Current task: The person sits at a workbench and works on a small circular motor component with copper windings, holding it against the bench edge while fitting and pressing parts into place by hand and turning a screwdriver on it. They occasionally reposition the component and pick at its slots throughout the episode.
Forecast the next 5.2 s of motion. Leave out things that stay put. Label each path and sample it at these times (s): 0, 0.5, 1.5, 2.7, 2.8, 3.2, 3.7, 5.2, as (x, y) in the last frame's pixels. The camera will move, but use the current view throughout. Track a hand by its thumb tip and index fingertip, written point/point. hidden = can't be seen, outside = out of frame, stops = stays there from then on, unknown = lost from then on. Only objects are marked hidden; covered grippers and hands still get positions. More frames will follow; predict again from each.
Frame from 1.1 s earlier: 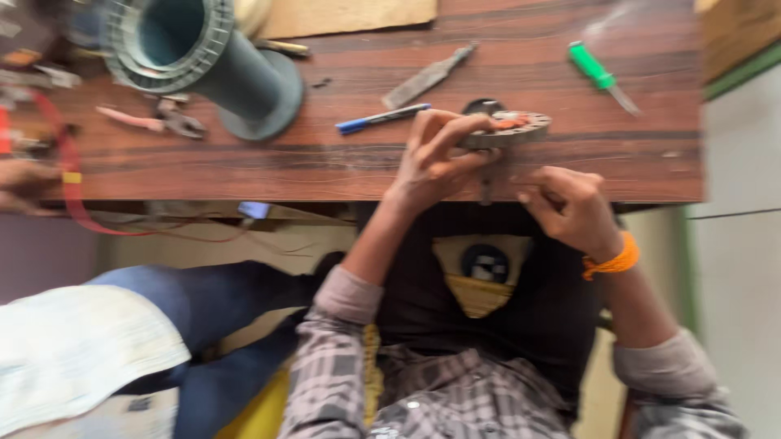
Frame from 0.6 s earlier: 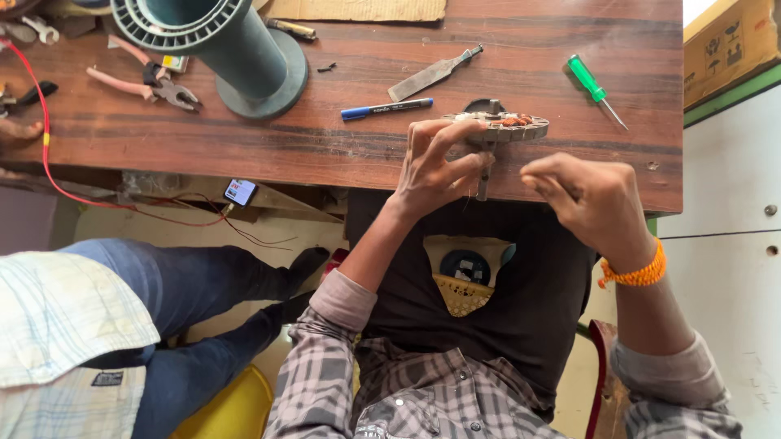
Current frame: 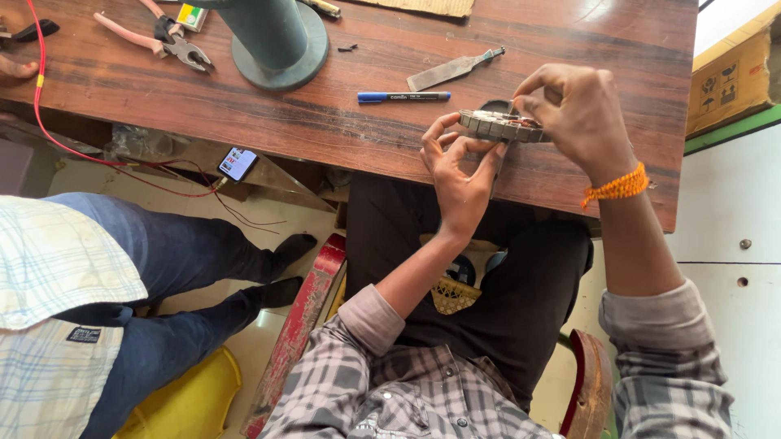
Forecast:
round motor stator with copper windings and shaft: (504, 126) (514, 132) (519, 129) (518, 110) (517, 109) (510, 107) (513, 105) (518, 113)
left hand: (504, 150)/(493, 150) (513, 150)/(519, 115) (512, 146)/(533, 106) (504, 122)/(523, 88) (501, 129)/(522, 87) (474, 138)/(508, 133) (495, 147)/(497, 135) (500, 134)/(527, 95)
right hand: (525, 94)/(525, 92) (560, 85)/(563, 84) (512, 178)/(509, 172) (512, 169)/(503, 161) (512, 171)/(501, 161) (511, 178)/(498, 162) (526, 159)/(529, 152) (510, 151)/(502, 143)

